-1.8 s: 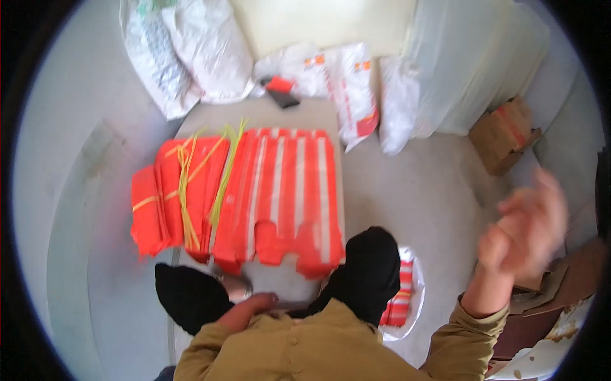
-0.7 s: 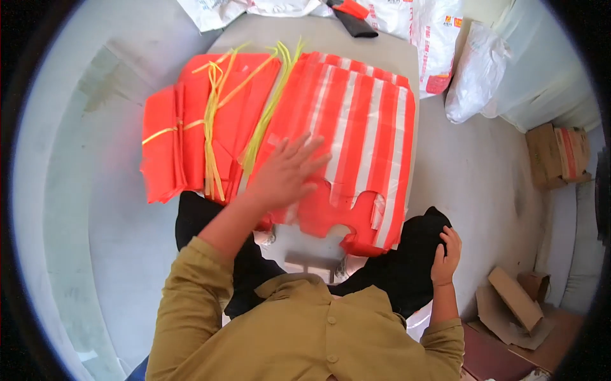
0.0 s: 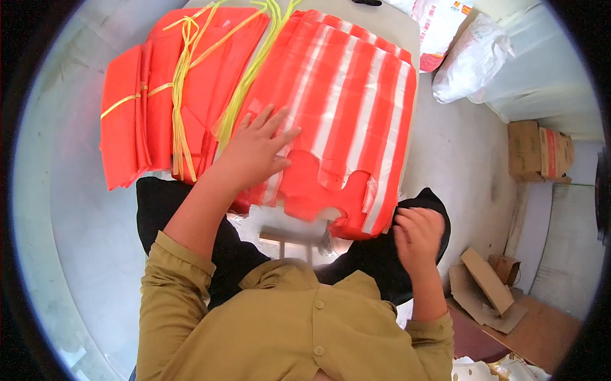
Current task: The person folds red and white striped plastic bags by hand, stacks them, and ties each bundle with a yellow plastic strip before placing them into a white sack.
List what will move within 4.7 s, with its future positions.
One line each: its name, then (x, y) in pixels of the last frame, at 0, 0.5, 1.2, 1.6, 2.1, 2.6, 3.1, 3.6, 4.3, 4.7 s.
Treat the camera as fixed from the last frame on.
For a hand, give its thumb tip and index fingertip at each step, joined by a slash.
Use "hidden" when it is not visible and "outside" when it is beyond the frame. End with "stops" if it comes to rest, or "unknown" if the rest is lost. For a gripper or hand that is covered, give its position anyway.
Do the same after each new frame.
left hand: (284, 163)/(297, 130) (317, 184)/(333, 158) (334, 165)/(336, 157) (269, 109)/(279, 99) (279, 124)/(278, 110) (279, 170)/(263, 122) (266, 178)/(270, 135) (315, 146)/(314, 127) (310, 175)/(324, 159) (313, 169)/(320, 161)
right hand: (398, 227)/(400, 218) (346, 183)/(344, 174) (351, 166)/(352, 154) (354, 159)/(355, 149) (362, 155)/(361, 150) (344, 170)/(343, 163) (335, 187)/(334, 182) (330, 191)/(328, 185) (333, 180)/(330, 172) (366, 170)/(368, 159)

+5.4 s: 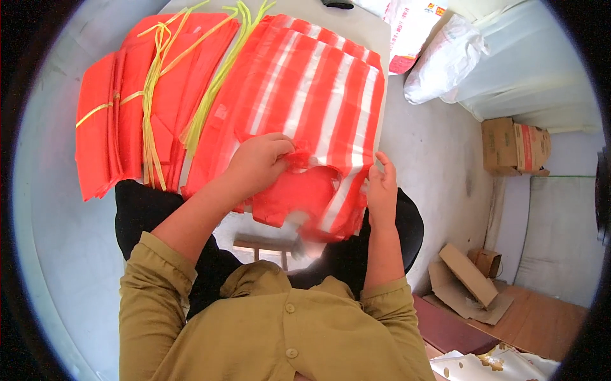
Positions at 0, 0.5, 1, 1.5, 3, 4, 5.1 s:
left hand: (286, 160)/(290, 153) (288, 159)/(291, 153) (290, 157)/(294, 150) (288, 157)/(292, 150) (286, 162)/(287, 158) (285, 165)/(286, 160) (278, 188)/(281, 181)
right hand: (372, 166)/(375, 154) (374, 168)/(374, 156) (375, 161)/(375, 148) (366, 194)/(372, 175) (373, 159)/(380, 149) (343, 218)/(356, 186) (319, 160)/(321, 139)

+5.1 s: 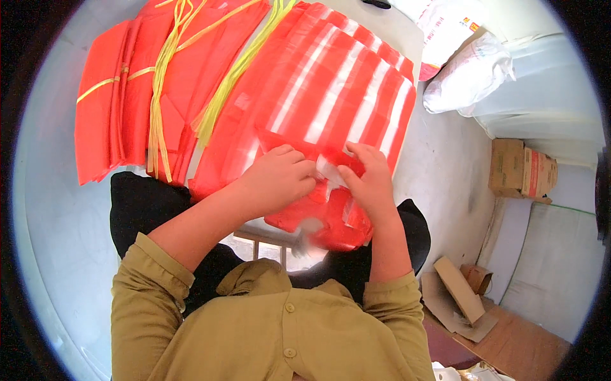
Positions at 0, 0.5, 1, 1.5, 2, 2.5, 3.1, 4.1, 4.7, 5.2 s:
bunch of red and white striped plastic bags: (336, 107) (338, 105) (337, 105) (340, 108) (343, 114) (345, 107) (339, 102) (327, 127) (317, 126) (325, 127)
left hand: (299, 191)/(304, 184) (304, 189)/(303, 182) (306, 190)/(305, 182) (306, 181)/(311, 174) (312, 164)/(309, 157) (309, 162)/(311, 149) (301, 164)/(314, 149) (260, 172)/(261, 162) (259, 157)/(250, 153) (259, 146)/(249, 146)
right hand: (345, 166)/(350, 144) (332, 166)/(338, 147) (338, 160)/(343, 149) (336, 169)/(334, 156) (380, 184)/(378, 175) (322, 186)/(325, 165) (328, 178)/(327, 156) (325, 189)/(321, 179) (325, 159)/(327, 161) (363, 180)/(369, 158)

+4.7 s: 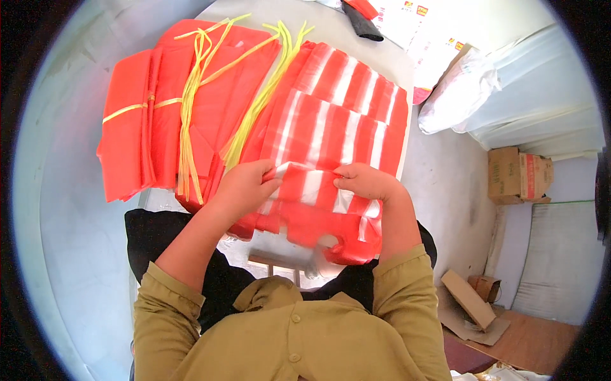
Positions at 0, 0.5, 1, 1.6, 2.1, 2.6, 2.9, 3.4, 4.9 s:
left hand: (279, 183)/(270, 180) (278, 173)/(269, 174) (270, 172)/(265, 156) (269, 170)/(263, 154) (271, 162)/(265, 160) (288, 192)/(290, 174) (290, 204)/(306, 181) (285, 195)/(298, 165) (275, 156)/(271, 129)
right hand: (335, 183)/(336, 185) (368, 199)/(372, 180) (369, 197)/(375, 187) (371, 194)/(374, 188) (374, 194)/(376, 189) (355, 203)/(358, 188) (334, 208)/(329, 183) (344, 204)/(338, 177) (338, 173)/(345, 159)

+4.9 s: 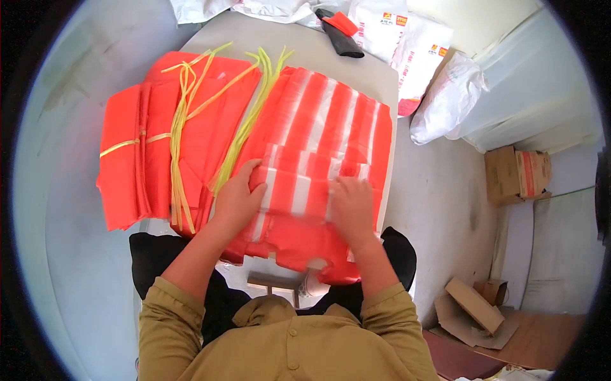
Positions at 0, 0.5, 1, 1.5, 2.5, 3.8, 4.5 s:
bunch of red and white striped plastic bags: (307, 188) (310, 186) (314, 186) (313, 183) (309, 193) (319, 199) (320, 202)
left hand: (262, 188)/(256, 161) (294, 215)/(298, 178) (286, 214)/(297, 176) (279, 206)/(291, 179) (294, 206)/(309, 179) (304, 234)/(301, 194) (301, 238)/(312, 201)
right hand: (323, 199)/(329, 186) (318, 218)/(319, 187) (332, 215)/(334, 187) (342, 208)/(335, 185) (322, 215)/(323, 186) (332, 199)/(348, 177) (324, 182)/(339, 158)

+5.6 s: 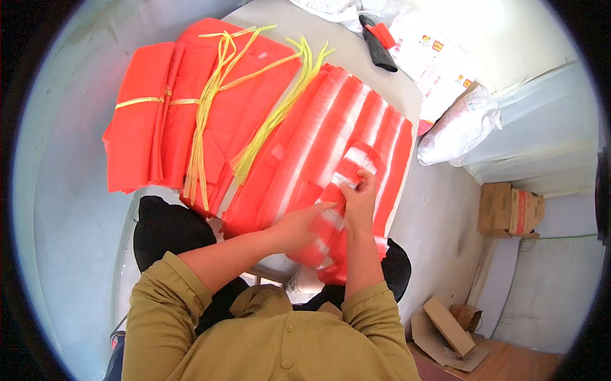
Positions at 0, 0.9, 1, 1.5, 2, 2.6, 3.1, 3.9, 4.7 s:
bunch of red and white striped plastic bags: (340, 203) (339, 201) (338, 203) (335, 204) (339, 204) (334, 208) (338, 211) (341, 207) (371, 215)
yellow plastic strip: hidden hidden hidden hidden hidden hidden hidden (206, 100) (255, 124)
left hand: (313, 237)/(332, 203) (312, 237)/(330, 202) (312, 237)/(329, 202) (310, 236)/(329, 203) (311, 236)/(327, 204) (315, 248)/(331, 213) (317, 255)/(337, 223) (222, 176)/(223, 173) (345, 238)/(343, 211)
right hand: (342, 183)/(355, 169) (332, 175)/(346, 151) (331, 174)/(346, 150) (324, 181)/(346, 148) (378, 177)/(387, 166) (341, 207)/(362, 196) (337, 207)/(366, 191) (342, 208)/(369, 191) (372, 219)/(405, 196)

